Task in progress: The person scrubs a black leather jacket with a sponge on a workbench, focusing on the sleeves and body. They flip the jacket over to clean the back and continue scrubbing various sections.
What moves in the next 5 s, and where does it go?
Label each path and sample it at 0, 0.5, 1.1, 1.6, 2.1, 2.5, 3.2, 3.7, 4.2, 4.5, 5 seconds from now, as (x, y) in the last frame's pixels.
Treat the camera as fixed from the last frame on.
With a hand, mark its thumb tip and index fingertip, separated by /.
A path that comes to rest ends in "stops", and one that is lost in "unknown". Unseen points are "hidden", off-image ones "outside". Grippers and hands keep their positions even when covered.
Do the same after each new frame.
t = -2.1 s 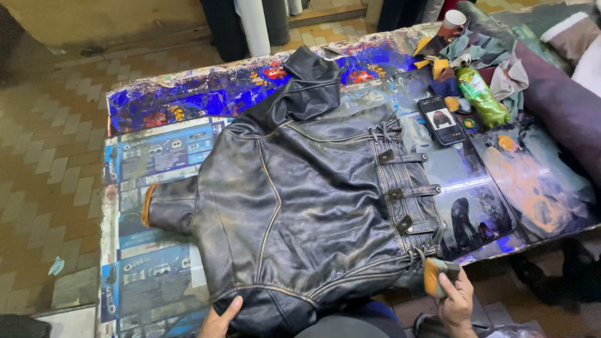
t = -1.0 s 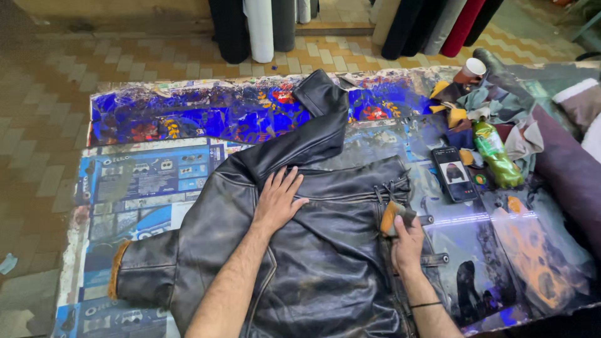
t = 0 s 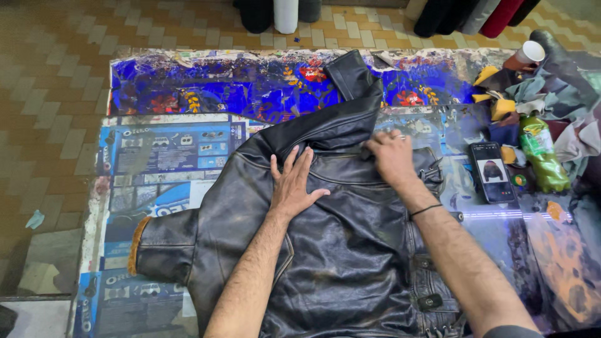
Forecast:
orange-stained sponge: (370, 150) (432, 162) (517, 184) (558, 211) (570, 243) (563, 241) (545, 239) (520, 238) (488, 236) (263, 196) (244, 154)
left hand: (328, 195)/(310, 151) (330, 191)/(317, 152) (387, 250)/(382, 218) (387, 251)/(384, 221) (384, 250)/(382, 221) (384, 248)/(382, 220) (382, 249)/(379, 221) (417, 249)/(395, 215) (177, 238)/(132, 229) (157, 225)/(139, 198) (147, 229)/(129, 205)
right hand: (369, 157)/(359, 151) (439, 171)/(429, 160) (516, 189)/(522, 181) (567, 213)/(574, 210) (577, 240)/(567, 233) (570, 243)/(566, 233) (559, 245)/(552, 233) unknown

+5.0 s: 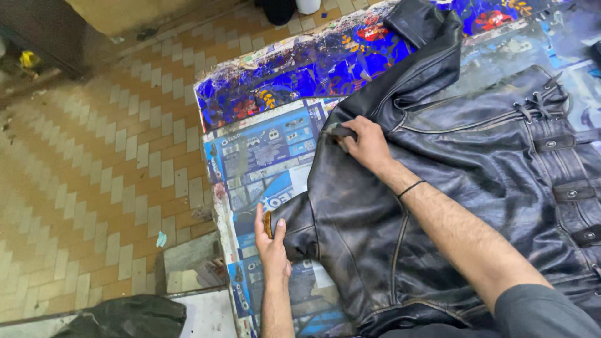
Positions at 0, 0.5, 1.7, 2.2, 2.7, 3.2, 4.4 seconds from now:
orange-stained sponge: (341, 134) (348, 166) (337, 184) (347, 177) (336, 248) (374, 243) (379, 232)
left hand: (283, 221)/(261, 204) (282, 219)/(261, 202) (284, 222)/(256, 201) (274, 236)/(255, 225) (282, 239)/(273, 231) (298, 269)/(280, 258) (327, 296)/(329, 282)
right hand: (340, 145)/(336, 135) (346, 182)/(341, 168) (347, 179)/(347, 167) (350, 178)/(351, 170) (351, 243)/(343, 228) (376, 252)/(369, 236) (383, 230)/(379, 220)

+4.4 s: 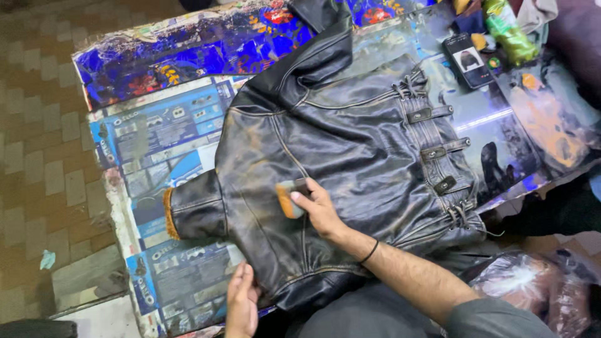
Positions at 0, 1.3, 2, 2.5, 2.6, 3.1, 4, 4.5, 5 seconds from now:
black leather jacket: (335, 171) (340, 160) (336, 158) (333, 157) (334, 159) (336, 163) (331, 162) stops
orange-stained sponge: (293, 197) (306, 210) (245, 239) (293, 223) (286, 233) (309, 200) (299, 207) (316, 221) (306, 207)
left hand: (248, 268)/(251, 256) (270, 267)/(248, 255) (295, 272)/(279, 263) (291, 273)/(280, 262) (291, 270)/(279, 260) (243, 247)/(236, 240) (282, 270)/(268, 254) (284, 260)/(265, 248) (271, 247)/(256, 225)
right hand: (296, 195)/(293, 186) (303, 210)/(299, 200) (259, 245)/(238, 242) (295, 234)/(284, 221) (293, 244)/(281, 231) (311, 197)/(306, 187) (301, 209)/(298, 199) (316, 214)/(307, 210) (312, 198)/(304, 190)

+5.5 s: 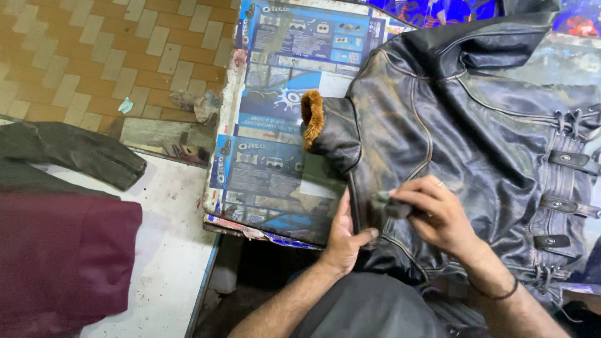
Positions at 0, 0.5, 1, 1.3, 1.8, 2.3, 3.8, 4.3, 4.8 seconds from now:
black leather jacket: (460, 167) (455, 161) (445, 162) (457, 157) (456, 157) (455, 170) (446, 174) stops
orange-stained sponge: (393, 205) (366, 234) (363, 256) (401, 229) (420, 221) (365, 255) (411, 181) stops
left hand: (379, 233)/(359, 180) (350, 246)/(358, 185) (307, 220)/(338, 189) (374, 261)/(364, 211) (374, 260)/(351, 215) (359, 266)/(342, 209) (340, 271)/(342, 239) stops
right hand: (411, 215)/(399, 195) (382, 240)/(359, 225) (384, 259)/(359, 245) (414, 240)/(399, 218) (426, 234)/(415, 215) (393, 270)/(376, 250) (412, 201)/(397, 186) (410, 210)/(394, 195) (430, 181)/(416, 174)

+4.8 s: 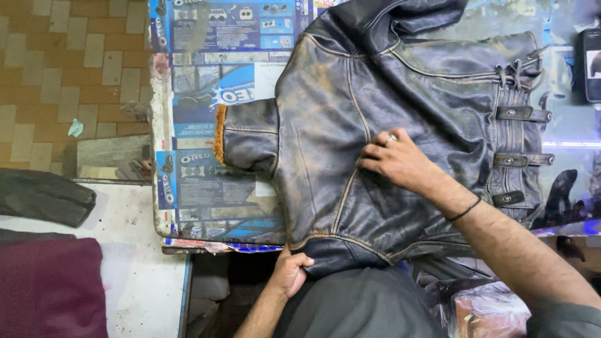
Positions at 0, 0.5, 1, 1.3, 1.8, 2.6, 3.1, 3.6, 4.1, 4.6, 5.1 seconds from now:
black leather jacket: (399, 146) (395, 150) (394, 143) (394, 143) (394, 143) (401, 143) (392, 132) stops
orange-stained sponge: (364, 159) (371, 144) (360, 113) (345, 42) (380, 108) (335, 46) (258, 69) (256, 101) (300, 19) (319, 50) (340, 55)
left hand: (310, 261)/(308, 227) (314, 255)/(298, 224) (289, 247)/(273, 213) (262, 216)/(258, 198) (256, 83)/(257, 72) (294, 89)/(289, 57) (284, 118)/(267, 112) (281, 119)/(264, 114) (282, 119)/(264, 107) (299, 58)/(291, 15) (295, 55)/(284, 12)
right hand: (382, 157)/(367, 151) (370, 145)/(375, 135) (357, 109)/(362, 100) (345, 50)/(350, 40) (375, 108)/(380, 98) (345, 50)/(333, 33) (277, 80)/(260, 81) (267, 90)/(255, 94) (308, 15)/(295, 14) (325, 56)/(320, 36) (346, 61)/(336, 45)

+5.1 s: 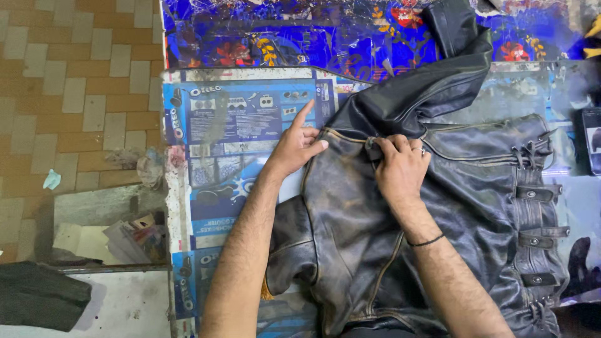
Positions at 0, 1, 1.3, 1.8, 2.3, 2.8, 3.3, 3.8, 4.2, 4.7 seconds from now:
black leather jacket: (432, 230) (448, 222) (448, 222) (447, 237) (456, 245) (453, 245) (440, 235) (438, 243) (432, 239) (433, 240)
orange-stained sponge: (375, 149) (343, 161) (355, 176) (374, 193) (355, 213) (339, 252) (357, 337) (380, 281) (393, 251) (361, 297)
left hand: (325, 145)/(311, 101) (282, 203)/(275, 178) (256, 256)/(241, 233) (284, 269)/(270, 250) (281, 260)/(270, 244) (290, 281)/(265, 259) outside/(323, 309) outside/(333, 313) outside/(327, 312) (342, 337)/(303, 300)
right hand: (380, 155)/(371, 140) (361, 158)/(346, 146) (374, 171)/(365, 156) (375, 203)/(376, 188) (355, 232)/(350, 216) (353, 263)/(339, 247) (369, 325)/(359, 309) (392, 301)/(379, 283) (395, 276)/(377, 264) (376, 297)/(363, 278)

